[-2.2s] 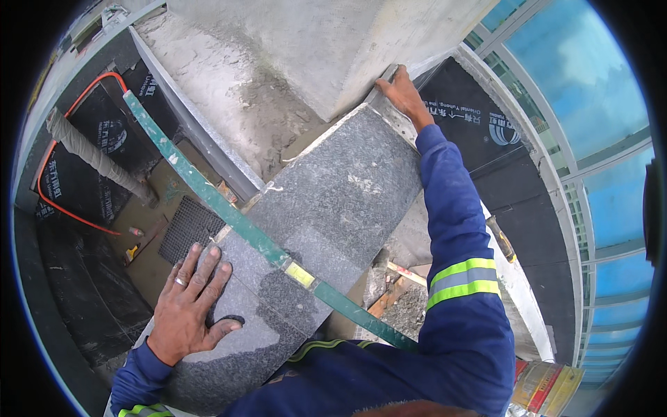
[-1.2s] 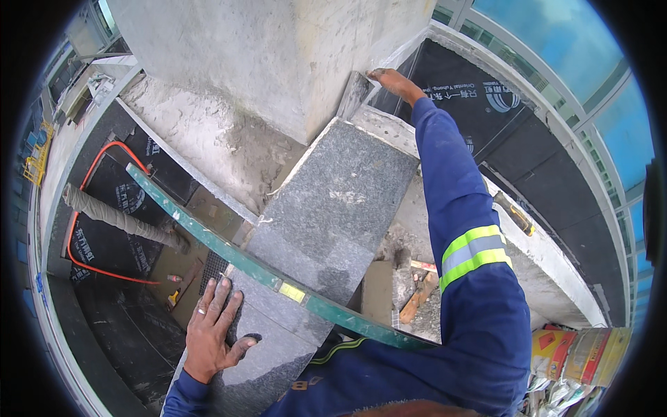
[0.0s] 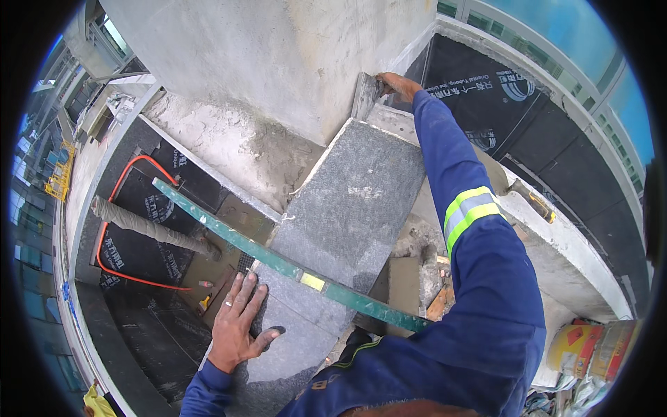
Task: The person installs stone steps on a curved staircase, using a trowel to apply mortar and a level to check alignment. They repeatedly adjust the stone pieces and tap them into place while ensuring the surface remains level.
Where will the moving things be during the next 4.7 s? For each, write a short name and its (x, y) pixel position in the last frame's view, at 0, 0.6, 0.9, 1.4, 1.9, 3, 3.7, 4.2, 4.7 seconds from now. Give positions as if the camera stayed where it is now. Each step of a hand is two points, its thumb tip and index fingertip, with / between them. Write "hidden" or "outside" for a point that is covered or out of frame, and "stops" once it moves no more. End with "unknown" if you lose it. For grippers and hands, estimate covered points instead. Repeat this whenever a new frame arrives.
right hand: (375, 75)/(374, 82) (371, 74)/(371, 80) (371, 75)/(372, 82) (372, 78)/(369, 85) (368, 76)/(372, 81) (372, 75)/(374, 81) (360, 70)/(365, 72) (362, 54)/(367, 58) (416, 123)/(420, 119)

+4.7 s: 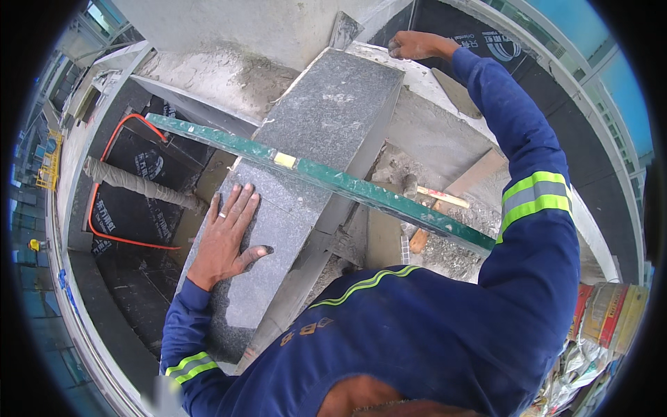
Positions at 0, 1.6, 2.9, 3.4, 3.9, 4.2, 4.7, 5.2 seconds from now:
left hand: (274, 252)/(257, 192) (314, 285)/(316, 221) (308, 276)/(306, 208) (306, 275)/(301, 202) (299, 268)/(297, 198) (288, 248)/(284, 190) (353, 303)/(375, 273) (470, 308)/(469, 306)
right hand: (396, 54)/(400, 53) (390, 63)/(395, 60) (404, 72)/(403, 67) (400, 49)/(393, 48) unknown

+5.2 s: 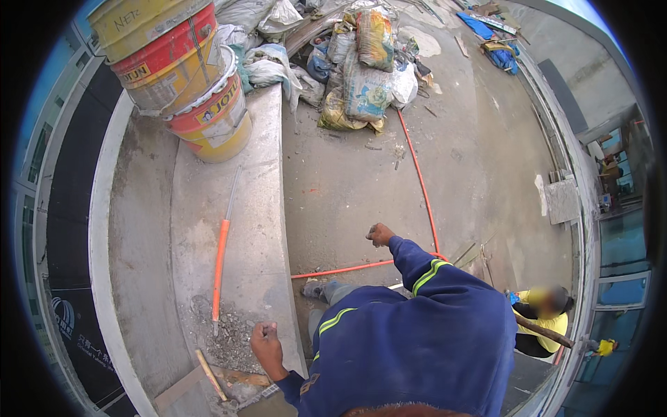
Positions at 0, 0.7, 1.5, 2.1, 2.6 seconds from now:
left hand: (273, 325)/(271, 326) (269, 254)/(262, 243) (278, 184)/(271, 182) (281, 227)/(276, 236) (325, 200)/(319, 212)
right hand: (367, 241)/(371, 243) (414, 273)/(417, 272) (295, 95)/(294, 92) (251, 74)/(248, 70) (289, 56)/(285, 59)

